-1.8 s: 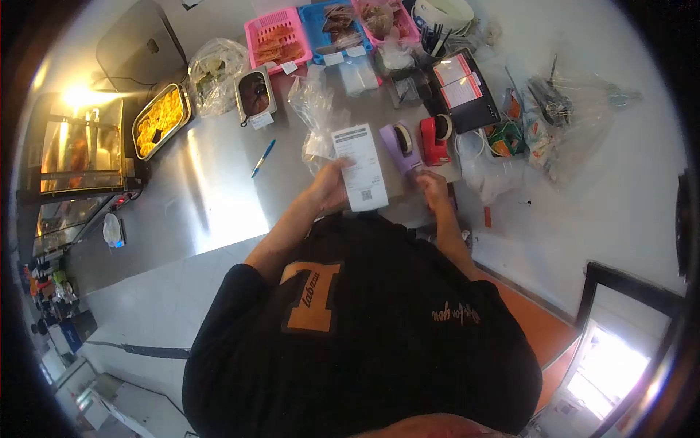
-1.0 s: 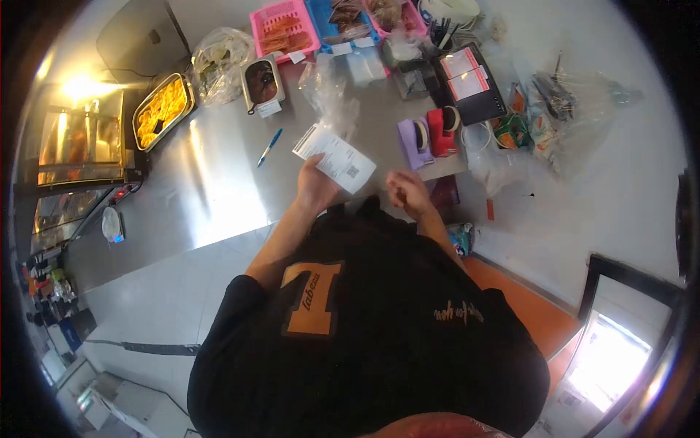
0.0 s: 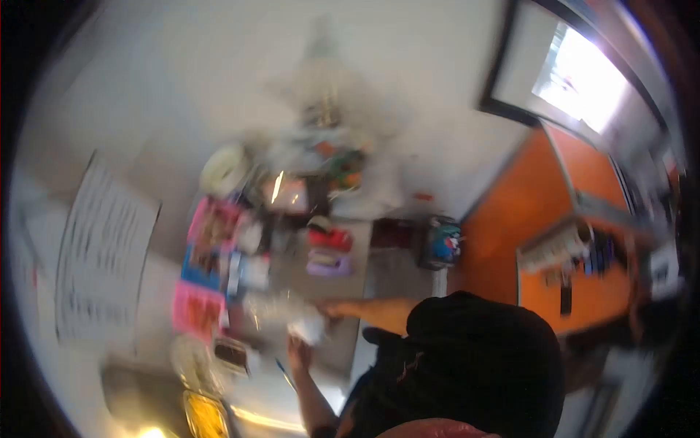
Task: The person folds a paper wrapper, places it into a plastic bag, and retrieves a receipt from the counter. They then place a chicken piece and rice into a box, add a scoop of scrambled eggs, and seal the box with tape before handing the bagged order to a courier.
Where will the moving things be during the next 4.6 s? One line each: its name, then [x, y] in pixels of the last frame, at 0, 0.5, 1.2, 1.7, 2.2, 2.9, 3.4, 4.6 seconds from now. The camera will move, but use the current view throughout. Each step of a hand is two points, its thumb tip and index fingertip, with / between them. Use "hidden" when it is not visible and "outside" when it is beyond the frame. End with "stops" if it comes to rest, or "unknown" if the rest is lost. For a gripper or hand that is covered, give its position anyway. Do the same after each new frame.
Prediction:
clear plastic bag with food bowl and receipt: [297, 322] [489, 253] [622, 183] [636, 197] stops
long printed receipt with QR code: hidden hidden [585, 240] [585, 240] [598, 240] [585, 239] [591, 238] [621, 247]
left hand: [300, 336]/[294, 325] [451, 293]/[457, 263] [516, 323]/[512, 315] [593, 297]/[589, 296] [606, 234]/[601, 224] [584, 232]/[577, 218] [596, 226]/[587, 217] [636, 248]/[633, 238]
right hand: [310, 309]/[303, 309] [518, 247]/[499, 244] [634, 184]/[635, 184] [598, 271]/[601, 263] [597, 247]/[596, 243] [597, 234]/[595, 225] [594, 238]/[595, 225] [604, 324]/[601, 323]

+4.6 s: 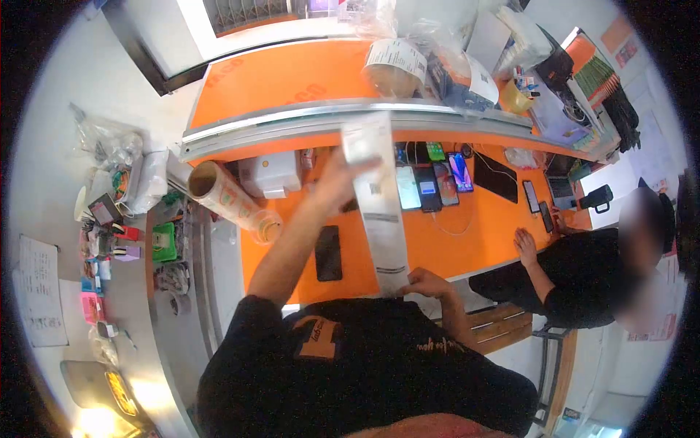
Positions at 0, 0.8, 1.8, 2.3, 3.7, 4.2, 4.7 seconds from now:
long printed receipt with QR code: [371, 164] [336, 107] [335, 137] [332, 168] [321, 139] stops
second printed receipt with QR code: hidden hidden hidden hidden [375, 109] [375, 105] [388, 186]
short white order ticket: hidden hidden hidden hidden hidden [354, 187] [415, 168]
left hand: [377, 160]/[376, 141] [355, 160]/[350, 122] [326, 185]/[341, 165] [308, 149]/[317, 129] [389, 154]/[394, 122] [381, 150]/[389, 129] [384, 168]/[390, 163]
right hand: [402, 294]/[406, 290] [345, 163]/[340, 164] [347, 146]/[341, 149] [346, 178]/[342, 183] [387, 157]/[402, 158] [374, 182]/[375, 171] [402, 178]/[403, 162]

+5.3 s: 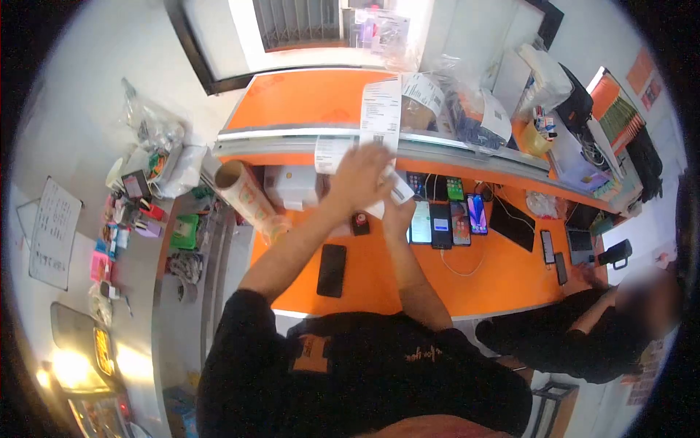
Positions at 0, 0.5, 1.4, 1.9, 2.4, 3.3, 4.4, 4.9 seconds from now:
long printed receipt with QR code: [332, 153] [332, 153] [332, 153] [332, 153] [332, 153] [330, 172] [333, 173] [337, 157]
second printed receipt with QR code: [381, 112] [380, 120] [380, 165] [378, 161] stops
short white order ticket: [396, 192] [377, 212] [453, 217] [478, 221] [336, 252] [310, 270] [300, 281] [224, 294]
short white order ticket: hidden [362, 229] hidden hidden [342, 270] [301, 254] [289, 263] [177, 339]
left hand: [385, 170]/[387, 141] [378, 173]/[391, 153] [397, 180]/[383, 146] [388, 168]/[370, 136] [345, 257]/[345, 250] [311, 268]/[314, 267] [299, 277]/[301, 273] [204, 287]/[220, 281]
right hand: [383, 186]/[391, 177] [372, 208]/[381, 196] [446, 216]/[462, 211] [453, 219]/[478, 215] [347, 263]/[356, 237] [348, 188]/[338, 189] [359, 185]/[345, 185] [325, 229]/[329, 218]

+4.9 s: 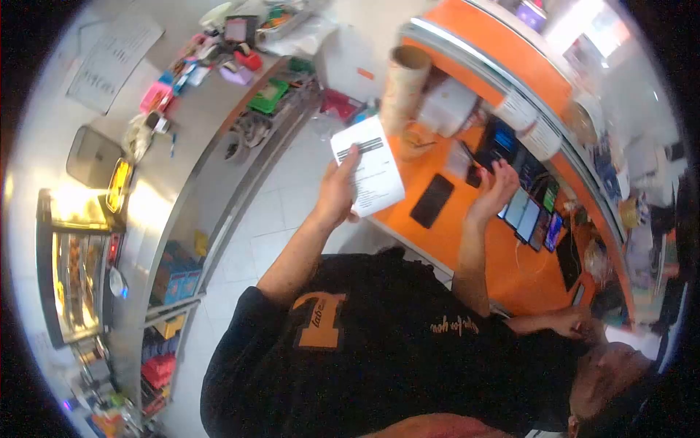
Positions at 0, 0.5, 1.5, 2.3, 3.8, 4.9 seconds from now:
short white order ticket: [367, 166] [143, 241] [73, 279] [58, 311] outside hidden
short white order ticket: [259, 193] [117, 226] [46, 298] [44, 313] hidden hidden
left hand: [349, 147]/[365, 150] [122, 235]/[139, 227] [44, 296]/[41, 298] [57, 324]/[48, 321] outside [80, 398]/[80, 396]
right hand: [495, 165]/[496, 158] [143, 239]/[146, 236] [73, 278]/[73, 276] [56, 309]/[55, 306] [114, 419]/[114, 418] [119, 428]/[119, 427]

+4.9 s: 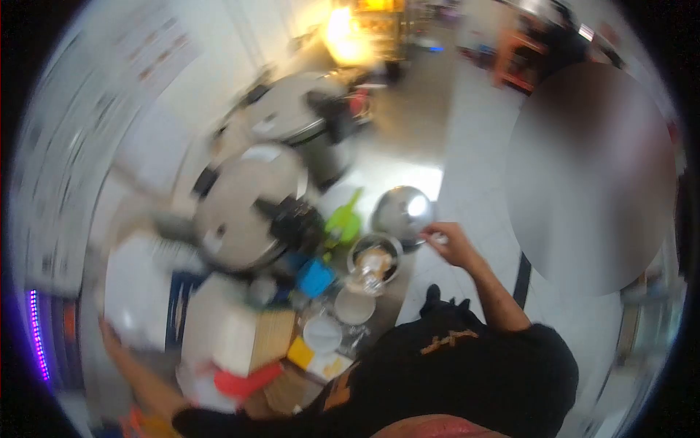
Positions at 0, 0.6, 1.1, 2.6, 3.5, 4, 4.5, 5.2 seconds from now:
short white order ticket: hidden [111, 329] [97, 317] [392, 112] hidden hidden [374, 123] [451, 79]
round steel pot lid: [404, 217] [388, 238] [391, 236] [399, 219] stops
paper takeaway box: hidden hidden hidden [415, 144] [398, 140] [398, 140] [398, 140] [451, 87]
steel rice cooker lid with black handle: [295, 106] [295, 106] [295, 106] [295, 106] [262, 63] [261, 72] [294, 103] [294, 103]
paper-wrapped rice portion: hidden hidden hidden hidden [311, 116] [308, 130] [439, 127] [451, 102]
left hand: [105, 302]/[110, 301] [97, 313]/[99, 315] [87, 306]/[90, 304] [386, 101]/[385, 107] [295, 12]/[274, 27] [283, 28]/[262, 43] [392, 122]/[372, 122] [455, 77]/[453, 81]
right hand: [426, 238]/[425, 234] [406, 253]/[407, 253] [396, 262]/[397, 260] [433, 133]/[433, 132] [324, 96]/[313, 94] [329, 103]/[312, 91] [442, 90]/[438, 95] [461, 73]/[458, 68]

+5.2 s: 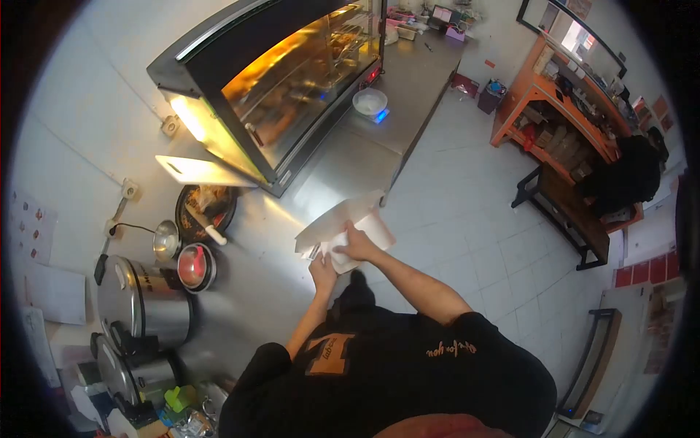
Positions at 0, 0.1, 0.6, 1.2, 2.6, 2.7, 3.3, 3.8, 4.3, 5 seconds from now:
short white order ticket: [319, 252] [318, 236] [323, 191] [330, 65] [273, 151] [255, 143] [248, 141] [264, 128] [299, 103] [323, 169]
paper takeaway box: [348, 230] [349, 222] [344, 172] stops
paper-wrapped rice portion: [343, 252] [340, 239] [338, 182] stops
left hand: [327, 252]/[325, 254] [325, 235]/[323, 234] [329, 188]/[327, 193] [358, 73]/[343, 63] [301, 133]/[277, 136] [284, 128]/[255, 136] [269, 124]/[246, 132] [275, 118]/[256, 124] [307, 100]/[289, 100] [323, 161]/[309, 167]
right hand: [335, 250]/[343, 229] [337, 225]/[343, 206] [379, 110]/[382, 111] [379, 76]/[379, 74] [330, 103]/[316, 122] [333, 111]/[320, 126] [385, 76]/[382, 72] [380, 28]/[378, 24] [354, 36]/[351, 34] [336, 47]/[333, 48]

